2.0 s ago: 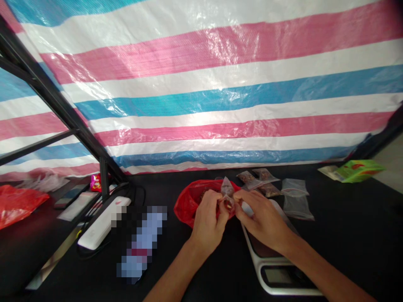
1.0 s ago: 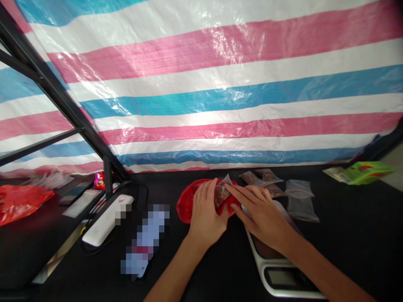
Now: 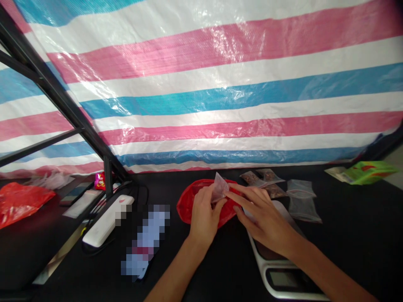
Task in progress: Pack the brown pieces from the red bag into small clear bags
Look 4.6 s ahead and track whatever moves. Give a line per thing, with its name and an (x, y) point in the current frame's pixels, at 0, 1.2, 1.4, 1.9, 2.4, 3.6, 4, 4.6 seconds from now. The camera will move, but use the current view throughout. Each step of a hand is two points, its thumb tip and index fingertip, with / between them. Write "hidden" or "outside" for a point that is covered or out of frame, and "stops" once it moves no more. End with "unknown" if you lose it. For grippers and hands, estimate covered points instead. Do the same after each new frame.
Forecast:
small clear zip bag: (220, 188) (294, 187) stops
small clear zip bag: (269, 176) (269, 176) (269, 176) (273, 177) (251, 176) (235, 200) (228, 200) (224, 190)
left hand: (222, 198)/(219, 186) (219, 198)/(225, 190) (218, 197)/(225, 193) (218, 199)/(227, 196) (236, 210)/(240, 204) (233, 209)/(233, 217) (226, 204)/(224, 212) (210, 187)/(214, 190)
right hand: (237, 208)/(223, 191) (300, 178)/(298, 174) (283, 181)/(278, 177) (282, 182)/(280, 183) (261, 188)/(259, 187) (240, 216)/(241, 217) (248, 209)/(248, 209) (240, 201)/(233, 183)

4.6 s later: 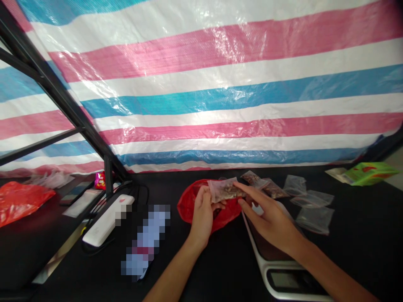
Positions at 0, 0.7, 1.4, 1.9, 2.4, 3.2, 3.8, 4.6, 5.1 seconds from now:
red plastic bag of brown pieces: (208, 204) (208, 204) (208, 204) (208, 204) (208, 204) (208, 204) (213, 211) (218, 208) (219, 207)
small clear zip bag: (225, 190) (220, 191) (222, 190) (223, 189) (226, 186) (293, 181) (303, 183) stops
left hand: (210, 187)/(215, 190) (223, 200)/(215, 181) (222, 201)/(219, 180) (223, 201)/(218, 179) (223, 199)/(220, 180) (220, 200)/(224, 200) (196, 193)/(195, 185) (194, 186)/(197, 179) (194, 189)/(200, 187)
right hand: (241, 201)/(234, 183) (238, 209)/(226, 192) (240, 208)/(227, 188) (241, 207)/(228, 186) (246, 201)/(233, 184) (284, 178)/(282, 171) (231, 225)/(222, 220) (226, 181)/(221, 182) (228, 181)/(223, 178)

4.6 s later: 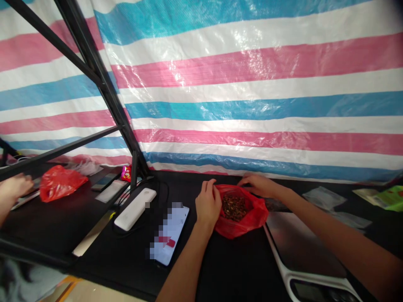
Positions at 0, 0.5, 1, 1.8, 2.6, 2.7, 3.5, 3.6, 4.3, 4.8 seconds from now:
red plastic bag of brown pieces: (239, 211) (239, 210) (240, 210) (239, 212) (237, 210) (238, 212) (228, 208) stops
small clear zip bag: hidden hidden hidden hidden (266, 186) (267, 189) (271, 184) (270, 189) (261, 194) (258, 192)
left hand: (214, 188)/(217, 182) (214, 191)/(219, 190) (213, 191)/(218, 192) (213, 192)/(218, 192) (212, 191)/(216, 191) (212, 191)/(216, 191) (275, 220)/(286, 223) (266, 212)/(275, 215) (267, 203)/(270, 206) (262, 200)/(265, 207)
right hand: (244, 187)/(238, 187) (246, 187)/(240, 184) (245, 185)/(241, 187) (247, 179)/(244, 179) (279, 196)/(272, 193) (278, 197)/(273, 196) (286, 185)/(283, 185) (284, 188)/(281, 189) (274, 205)/(268, 202) (270, 204)/(267, 202)

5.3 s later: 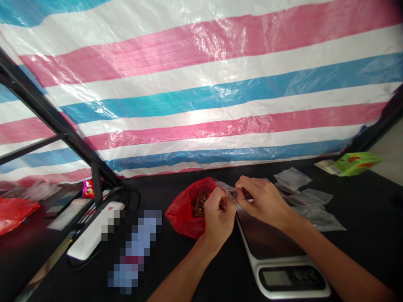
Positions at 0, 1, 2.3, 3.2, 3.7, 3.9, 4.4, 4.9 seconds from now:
small clear zip bag: (227, 190) (212, 193) (196, 188) (200, 185) (198, 184) (200, 185) (217, 187) (269, 173)
left hand: (231, 197)/(230, 207) (207, 191)/(209, 182) (215, 194)/(210, 166) (212, 196)/(216, 171) (211, 196)/(217, 174) (210, 195)/(218, 175) (222, 195)/(221, 177) (214, 192)/(222, 179)
right hand: (239, 191)/(239, 195) (227, 199)/(223, 180) (232, 198)/(217, 184) (232, 200)/(216, 185) (233, 198)/(217, 183) (234, 197)/(217, 184) (250, 181)/(237, 177) (288, 164)/(283, 163)

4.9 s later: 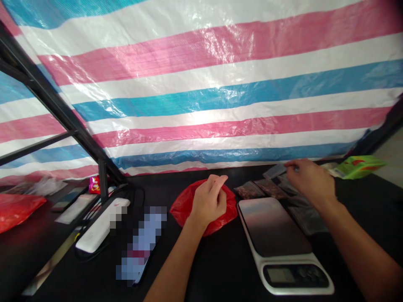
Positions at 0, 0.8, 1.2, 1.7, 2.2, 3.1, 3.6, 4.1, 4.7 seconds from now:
small clear zip bag: (276, 171) (293, 178) stops
small clear zip bag: (271, 188) (269, 185) (251, 177) (243, 187) (243, 186) (241, 193) (225, 180) (219, 188) (220, 185)
left hand: (219, 189)/(228, 177) (220, 191)/(230, 182) (227, 179)/(232, 187) (236, 180)/(235, 193) (233, 180)/(235, 190) (245, 190)/(240, 196) (218, 177)/(217, 183) (205, 181)/(204, 177) (219, 196)/(224, 169)
right hand: (292, 165)/(286, 164) (266, 178)/(259, 176) (253, 180)/(243, 174) (248, 188)/(236, 184) (252, 188)/(234, 184) (242, 191)/(236, 173) (241, 188)/(236, 171) (237, 192)/(228, 182) (235, 195)/(225, 184)

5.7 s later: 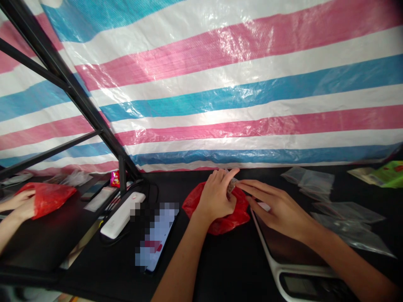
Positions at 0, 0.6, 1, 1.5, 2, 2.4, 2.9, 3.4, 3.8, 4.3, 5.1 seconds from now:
small clear zip bag: (232, 184) (228, 182) (227, 180) (227, 178) (258, 164) (298, 178) stops
small clear zip bag: hidden hidden hidden hidden (264, 194) (264, 194) (263, 194) (255, 183) (253, 193) (257, 198) (255, 194)
left hand: (229, 195)/(238, 170) (231, 197)/(241, 170) (230, 193)/(239, 171) (228, 190)/(238, 172) (232, 186)/(237, 172) (226, 184)/(234, 176) (227, 186)/(235, 186) (232, 191)/(239, 191) (241, 192)/(244, 190) (249, 196)/(244, 198) (244, 196)/(242, 205)
right hand: (251, 199)/(236, 186) (251, 198)/(236, 181) (253, 196)/(239, 177) (255, 195)/(241, 175) (284, 169)/(275, 158) (312, 168)/(305, 166) (274, 189)/(275, 194) (262, 179)/(261, 180) (254, 186)/(251, 186) (254, 193)/(247, 183) (250, 198)/(245, 186)

